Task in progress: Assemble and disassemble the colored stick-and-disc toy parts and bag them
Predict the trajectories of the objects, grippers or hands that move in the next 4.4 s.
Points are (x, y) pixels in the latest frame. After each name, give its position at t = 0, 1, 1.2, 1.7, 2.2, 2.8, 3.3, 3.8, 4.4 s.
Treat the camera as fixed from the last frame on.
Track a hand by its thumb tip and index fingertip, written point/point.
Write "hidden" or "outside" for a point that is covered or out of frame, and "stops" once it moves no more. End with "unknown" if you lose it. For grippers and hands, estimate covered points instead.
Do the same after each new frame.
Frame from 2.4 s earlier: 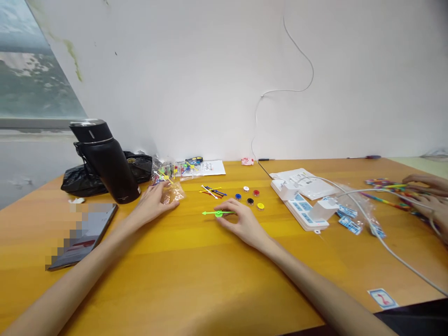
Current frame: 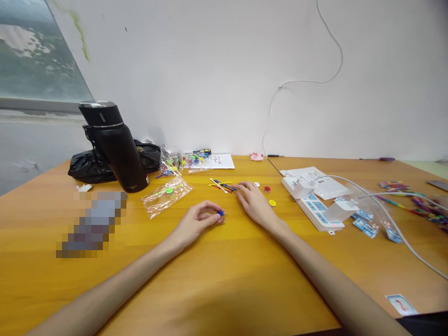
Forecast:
blue disc: (221, 213) (221, 217) (221, 216) (221, 215) (220, 208) (216, 205) (216, 206) stops
blue arrow stick: (226, 187) (228, 191) (228, 192) (228, 193) (226, 194) (214, 201) (219, 208) (216, 205) (215, 208)
left hand: (223, 215)/(221, 211) (227, 222)/(225, 216) (226, 221)/(223, 214) (226, 220)/(223, 211) (222, 213)/(220, 204) (218, 211)/(214, 201) (219, 211)/(216, 202) (220, 212)/(217, 204) (219, 214)/(217, 210)
right hand: (238, 192)/(231, 188) (236, 193)/(236, 195) (237, 192)/(237, 195) (237, 193)/(237, 194) (229, 198)/(229, 193) (221, 208)/(220, 201) (221, 209)/(220, 208) (220, 210)/(219, 203) (219, 213)/(219, 208)

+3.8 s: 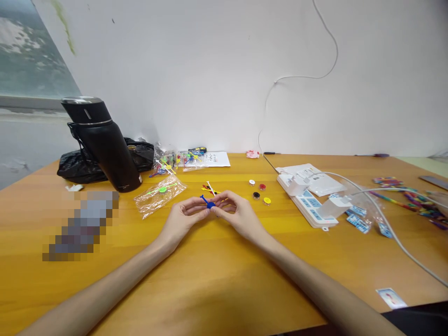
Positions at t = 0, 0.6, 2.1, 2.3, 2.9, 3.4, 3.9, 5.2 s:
green arrow-and-disc spinner: (162, 189) (162, 189) hidden hidden (175, 195) (190, 196) (204, 207) (180, 197)
clear plastic bag: (160, 196) (160, 196) (165, 190) (172, 191) (180, 194) (190, 199) (205, 212) (180, 196)
blue disc: (210, 204) (210, 207) (224, 204) (228, 202) (224, 197) (229, 184) (211, 211) hidden
blue arrow stick: (209, 203) (209, 206) (223, 202) (229, 202) (223, 197) (229, 184) (211, 211) hidden
left hand: (213, 211)/(210, 203) (212, 212)/(210, 208) (179, 195)/(168, 177) (180, 195)/(176, 181) (188, 203)/(178, 181) (198, 206)/(194, 178) (210, 223)/(210, 189) (187, 201)/(191, 180)
right hand: (213, 209)/(212, 202) (212, 212)/(212, 206) (222, 195)/(215, 204) (224, 193)/(218, 201) (228, 191)/(226, 193) (240, 179)/(233, 183) (219, 203)/(216, 201) (224, 208)/(213, 202)

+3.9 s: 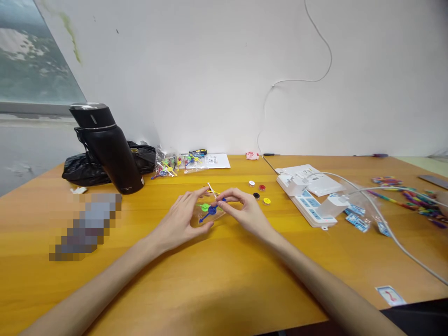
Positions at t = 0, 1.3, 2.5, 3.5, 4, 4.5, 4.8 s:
green arrow-and-disc spinner: (205, 207) (182, 197) (169, 192) stops
clear plastic bag: (206, 211) (182, 197) (164, 196) stops
blue disc: (212, 211) hidden (159, 194) stops
blue arrow stick: (212, 211) hidden hidden (158, 195) stops
white arrow stick: (211, 189) (211, 189) (211, 192) (205, 206) (206, 202) (204, 209) (207, 213)
white disc: (251, 183) (251, 183) (251, 183) (248, 183) (227, 192) (217, 205) (211, 214)
left hand: (211, 223)/(210, 190) (188, 202)/(192, 181) (195, 203)/(206, 191) (205, 208)/(208, 208) (208, 202)/(208, 201) (206, 205)/(208, 207) (209, 210)/(210, 213)
right hand: (219, 203)/(216, 201) (224, 209)/(214, 202) (227, 199)/(218, 198) (249, 190)/(246, 187) (229, 195)/(230, 194) (220, 205)/(221, 203) (215, 211)/(214, 211)

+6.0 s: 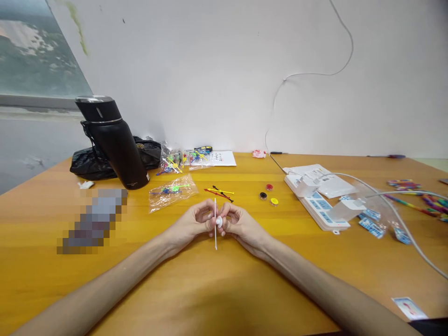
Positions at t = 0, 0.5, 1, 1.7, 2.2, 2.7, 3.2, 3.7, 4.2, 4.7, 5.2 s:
green arrow-and-disc spinner: (176, 189) (176, 189) (178, 190) (195, 203) (210, 220) (207, 214) hidden hidden hidden (177, 195) (177, 195)
clear plastic bag: (172, 192) (172, 192) (182, 190) (198, 201) (212, 217) (208, 216) (182, 192) (184, 192) (174, 199) stops
blue disc: (166, 191) (166, 191) (177, 198) (192, 207) (202, 224) hidden hidden hidden (172, 203) stops
white arrow stick: (216, 224) (217, 214) (242, 192) (238, 190) (218, 208) (209, 217) (185, 195) (187, 194) (184, 194) stops
white disc: (219, 221) (219, 208) (241, 190) (239, 188) (220, 208) (204, 218) (182, 197) stops
black arrow stick: (223, 193) (223, 193) (223, 193) (223, 193) (223, 193) (223, 193) (223, 193) (223, 193) (238, 192) (232, 201) (217, 208)
black disc: (263, 195) (263, 195) (263, 195) (263, 195) (263, 195) (263, 195) hidden hidden hidden hidden (223, 214)
red arrow stick: (218, 194) (218, 194) (218, 194) (218, 194) (218, 194) (218, 194) (218, 194) (218, 194) (209, 208) (209, 202) hidden
left hand: (223, 221)/(216, 218) (213, 201)/(214, 204) (192, 195)/(185, 173) (208, 205)/(204, 182) (222, 221)/(224, 197) (214, 220)/(220, 197) (193, 199)/(189, 175) (194, 196)/(193, 174) (205, 205)/(208, 201) (207, 214)/(210, 214) (225, 218)/(223, 208)
right hand: (222, 222)/(224, 221) (224, 207)/(223, 207) (244, 185)/(243, 186) (242, 186)/(245, 176) (224, 209)/(223, 207) (225, 208)/(217, 209) (256, 194)/(252, 191) (232, 200)/(233, 202) (249, 191)/(247, 194) (244, 196)/(242, 201) (223, 204)/(222, 207)

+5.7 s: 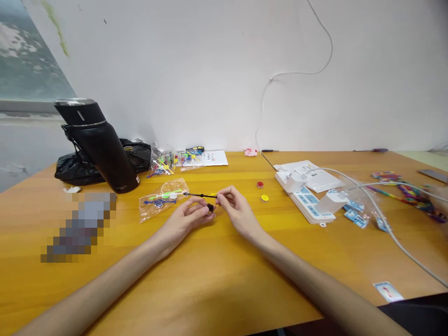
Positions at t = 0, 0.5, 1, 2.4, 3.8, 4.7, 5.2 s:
clear plastic bag: (162, 199) (162, 199) (162, 199) (162, 199) (162, 199) (171, 193) (171, 194)
black arrow stick: (202, 195) (198, 197) (203, 193) (203, 195) (208, 199) (219, 194) (216, 195)
black disc: (210, 207) (202, 198) (202, 197) (201, 196) (207, 199) (218, 194) (215, 194)
left hand: (207, 208)/(206, 204) (200, 200)/(201, 193) (200, 198)/(203, 191) (200, 199)/(200, 192) (206, 204)/(206, 197) (188, 203)/(183, 174) (181, 201)/(179, 183)
right hand: (218, 195)/(219, 198) (213, 207)/(211, 204) (212, 200)/(215, 207) (209, 210)/(202, 198) (215, 200)/(212, 199) (223, 193)/(221, 190) (222, 193)/(218, 190)

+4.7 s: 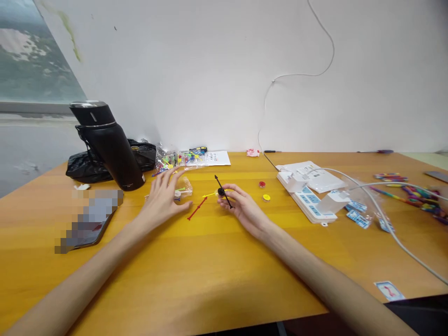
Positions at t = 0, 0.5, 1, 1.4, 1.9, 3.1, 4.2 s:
green arrow-and-disc spinner: (173, 194) (175, 194) (197, 206) (201, 211) (188, 189) hidden (160, 196)
clear plastic bag: (176, 190) (176, 192) (195, 205) (198, 211) (187, 191) (165, 181) (161, 194)
blue disc: hidden hidden (189, 213) (188, 207) (186, 200) hidden (155, 199)
blue arrow stick: hidden hidden hidden hidden (186, 201) hidden (156, 199)
white arrow stick: (181, 192) (181, 195) (202, 210) (202, 215) (190, 189) hidden (163, 196)
white disc: (178, 194) (180, 195) (202, 210) (206, 213) (190, 186) hidden (163, 193)
black arrow stick: (223, 191) (220, 192) (210, 200) (201, 197) (190, 194) hidden (157, 198)
black disc: (221, 191) (218, 192) (211, 200) (192, 211) (189, 200) hidden (157, 201)
left hand: (192, 201)/(187, 173) (185, 199)/(183, 182) (205, 212)/(208, 191) (209, 216)/(212, 195) (189, 180)/(189, 172) (180, 188)/(175, 171) unknown
right hand: (225, 191)/(224, 188) (224, 191)/(221, 189) (218, 203)/(210, 200) (218, 208)/(200, 205) (220, 198)/(214, 188) (149, 263)/(140, 252) (175, 269)/(166, 286)

